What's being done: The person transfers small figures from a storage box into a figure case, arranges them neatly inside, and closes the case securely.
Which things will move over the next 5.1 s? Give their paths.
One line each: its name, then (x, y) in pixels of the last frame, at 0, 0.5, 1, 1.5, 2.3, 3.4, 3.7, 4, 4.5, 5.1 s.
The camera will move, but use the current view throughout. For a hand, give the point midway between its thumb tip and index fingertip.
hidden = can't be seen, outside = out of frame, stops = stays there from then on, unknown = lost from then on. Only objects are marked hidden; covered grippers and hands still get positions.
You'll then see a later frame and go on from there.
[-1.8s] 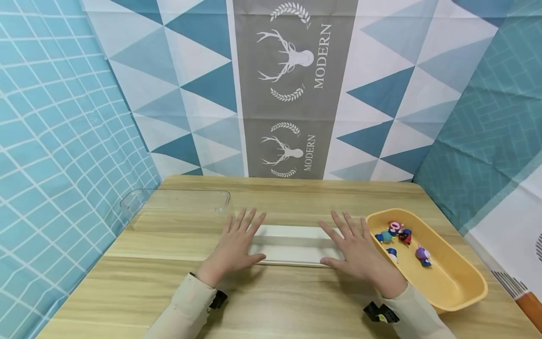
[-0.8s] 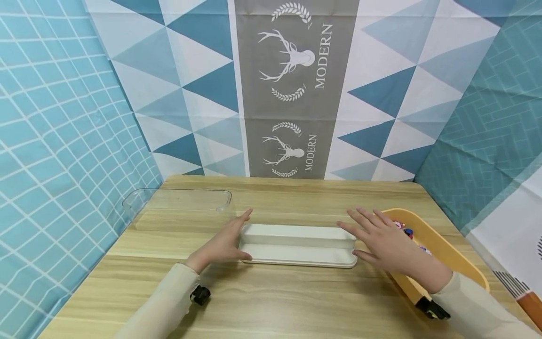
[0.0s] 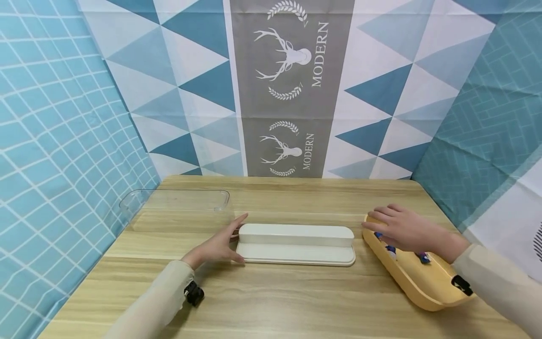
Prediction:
white and blue figurine: (391, 250) (391, 250) hidden hidden (392, 224) (371, 189) (364, 188) (357, 190) (336, 199) (307, 212)
right hand: (365, 233) (390, 243) (393, 260) (386, 262) (387, 227) (365, 191) (360, 184) (350, 188) (329, 197) (301, 213)

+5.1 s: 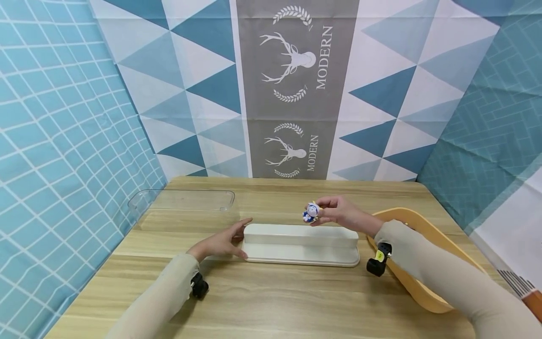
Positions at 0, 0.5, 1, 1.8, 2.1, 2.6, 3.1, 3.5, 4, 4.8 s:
white and blue figurine: (312, 212) (296, 222) (288, 223) (276, 235) (273, 240) (268, 248) (265, 248) stops
right hand: (306, 213) (293, 224) (285, 225) (270, 235) (268, 239) (263, 249) (259, 248) (259, 247) (262, 247) (270, 240)

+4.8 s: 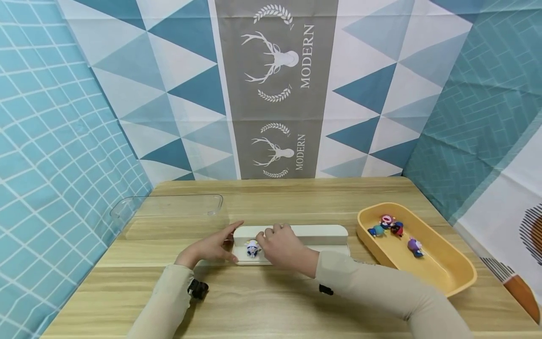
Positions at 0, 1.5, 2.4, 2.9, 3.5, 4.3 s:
figurine with teal hat: (376, 231) (376, 231) (376, 231) (376, 231) (376, 220) (376, 207)
right hand: (260, 242) (331, 215) (368, 219) (371, 236) (367, 239) (369, 211)

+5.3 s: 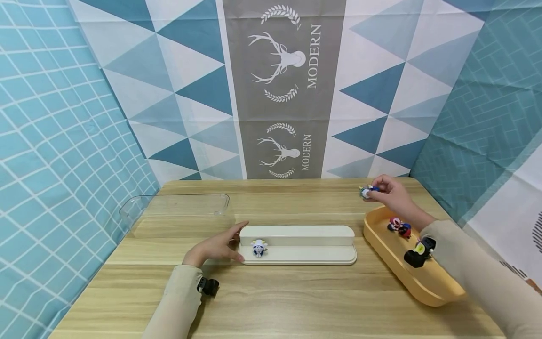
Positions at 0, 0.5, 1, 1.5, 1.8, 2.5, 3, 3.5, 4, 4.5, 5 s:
figurine with teal hat: (368, 192) (353, 196) (335, 204) (329, 208) (326, 213) (310, 221) (298, 230) (289, 236) (283, 243) (282, 247) (280, 248)
right hand: (367, 192) (354, 195) (337, 202) (323, 200) (320, 207) (306, 218) (294, 229) (284, 238) (278, 246) (273, 249) (272, 251)

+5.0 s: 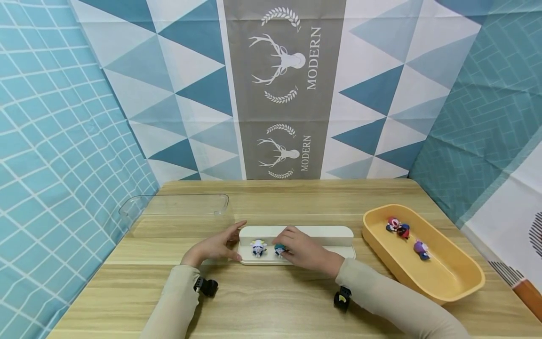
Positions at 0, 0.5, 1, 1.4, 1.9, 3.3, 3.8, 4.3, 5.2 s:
right hand: (271, 251) (272, 247) (273, 246) (277, 246) (293, 243) (349, 211) (373, 211) (385, 221) (386, 227)

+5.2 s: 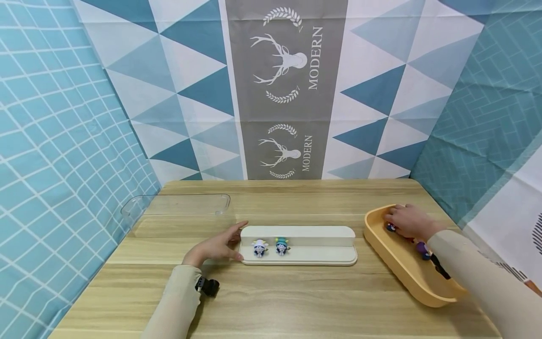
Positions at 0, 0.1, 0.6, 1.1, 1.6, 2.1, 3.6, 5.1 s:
figurine with pink hat: (391, 227) (391, 227) (392, 224) (388, 214) (385, 207) (378, 200) (341, 204) (310, 227)
right hand: (388, 227) (388, 227) (386, 229) (385, 220) (380, 212) (372, 202) (335, 205) (303, 229)

